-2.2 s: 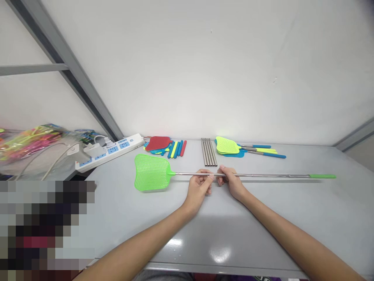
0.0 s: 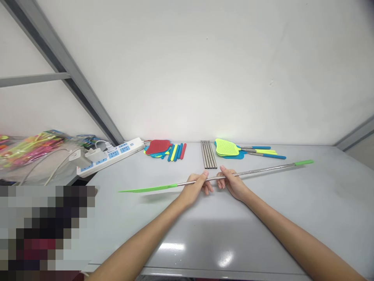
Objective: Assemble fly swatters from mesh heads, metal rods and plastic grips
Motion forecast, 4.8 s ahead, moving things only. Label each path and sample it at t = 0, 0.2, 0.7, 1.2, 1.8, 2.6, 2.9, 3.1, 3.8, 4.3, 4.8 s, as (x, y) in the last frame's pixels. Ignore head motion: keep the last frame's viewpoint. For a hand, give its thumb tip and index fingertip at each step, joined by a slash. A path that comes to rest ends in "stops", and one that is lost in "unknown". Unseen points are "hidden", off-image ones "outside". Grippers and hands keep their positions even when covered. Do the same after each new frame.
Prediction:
green fly swatter with long metal rod: (220, 178) (220, 178) (222, 176) (225, 177) (224, 177) (224, 178) (225, 178) (225, 178) (226, 185) (226, 192) (226, 188)
left hand: (207, 171)/(215, 190) (207, 172)/(213, 196) (205, 169)/(207, 189) (197, 166)/(211, 180) (204, 169)/(212, 183) (207, 172)/(214, 186) (208, 172)/(214, 186) (209, 173)/(215, 188) (214, 181)/(220, 207) (217, 186)/(221, 219) (217, 183)/(222, 214)
right hand: (221, 166)/(225, 188) (222, 166)/(226, 187) (216, 173)/(223, 186) (216, 173)/(221, 186) (217, 174)/(220, 189) (218, 172)/(218, 192) (219, 172)/(219, 195) (219, 173)/(220, 194) (219, 180)/(225, 203) (218, 184)/(221, 208) (217, 181)/(220, 206)

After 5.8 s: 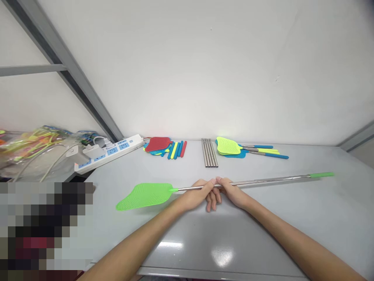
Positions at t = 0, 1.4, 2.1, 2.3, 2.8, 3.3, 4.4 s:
green fly swatter with long metal rod: (226, 185) (229, 177) stops
left hand: (215, 179)/(221, 203) (195, 164)/(203, 182) (185, 165)/(191, 178) (189, 166)/(196, 182) (189, 168)/(199, 185) (191, 170)/(202, 186) (192, 168)/(202, 184)
right hand: (216, 178)/(221, 202) (227, 169)/(237, 186) (228, 167)/(234, 185) (228, 168)/(233, 187) (229, 168)/(231, 188) (229, 169)/(229, 188) (228, 167)/(227, 185)

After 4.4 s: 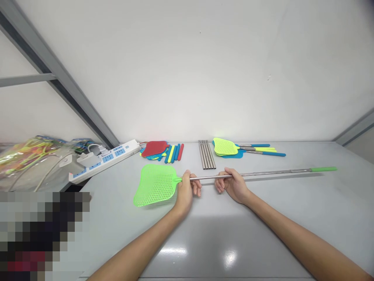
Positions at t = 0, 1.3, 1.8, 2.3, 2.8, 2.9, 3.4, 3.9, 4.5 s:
green fly swatter with long metal rod: (227, 176) (229, 176) (230, 179) (230, 182) (231, 183) (231, 184) (230, 181) stops
left hand: (190, 171)/(201, 187) (202, 173)/(209, 191) (205, 177)/(212, 195) (205, 179)/(211, 199) (206, 180)/(213, 200) (207, 180)/(215, 200) (206, 177)/(221, 191) (206, 175)/(216, 187) (205, 175)/(199, 191)
right hand: (226, 168)/(226, 186) (228, 167)/(229, 186) (226, 169)/(228, 189) (223, 173)/(227, 192) (221, 175)/(224, 194) (221, 175)/(224, 194) (220, 172)/(221, 190) stops

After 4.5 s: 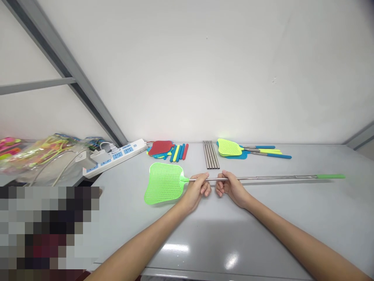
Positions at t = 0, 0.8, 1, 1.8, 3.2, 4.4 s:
left hand: (209, 173)/(203, 188) (209, 172)/(205, 183) (209, 172)/(205, 183) (208, 171)/(204, 184) (208, 173)/(212, 188) (193, 169)/(207, 178)
right hand: (223, 170)/(223, 186) (224, 169)/(224, 184) (224, 169)/(224, 184) (223, 169)/(224, 182) (223, 171)/(224, 183) (222, 173)/(221, 194)

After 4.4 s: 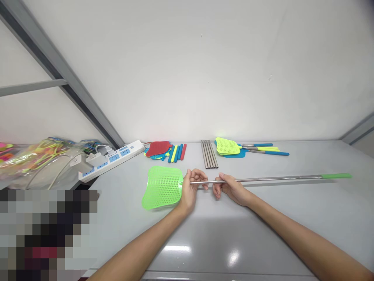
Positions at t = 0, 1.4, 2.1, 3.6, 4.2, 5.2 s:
green fly swatter with long metal rod: (235, 180) (235, 188) (235, 185) (235, 183) stops
left hand: (191, 170)/(205, 178) (202, 178)/(222, 189) (200, 173)/(214, 185) (201, 173)/(218, 180) stops
right hand: (220, 173)/(220, 194) (218, 179)/(218, 210) (217, 177)/(216, 202) (217, 176)/(213, 197) (217, 175)/(214, 196) (216, 175)/(210, 189)

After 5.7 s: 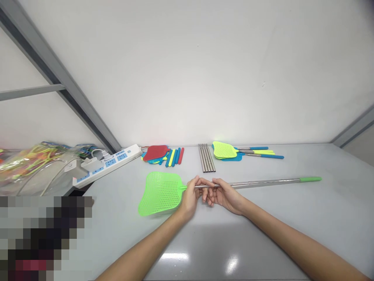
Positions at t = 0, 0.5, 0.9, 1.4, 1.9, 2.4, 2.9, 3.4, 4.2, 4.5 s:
green fly swatter with long metal rod: (230, 185) (231, 184) (231, 184) (231, 185) (231, 185) (232, 185) (234, 178) (240, 172) (247, 171) (246, 172)
left hand: (200, 176)/(215, 183) (200, 176)/(215, 184) (199, 176)/(215, 182) (199, 176)/(214, 181) (199, 176)/(212, 183) (198, 175)/(210, 182) (201, 175)/(208, 177) (166, 160)/(171, 157) (193, 173)/(193, 171) (194, 173)/(195, 172)
right hand: (214, 179)/(211, 195) (214, 179)/(210, 195) (214, 179)/(208, 194) (214, 179)/(207, 193) (213, 179)/(210, 194) (214, 178)/(215, 194) (218, 173)/(221, 182) (226, 164)/(229, 172) (230, 167)/(238, 182) (230, 167)/(238, 181)

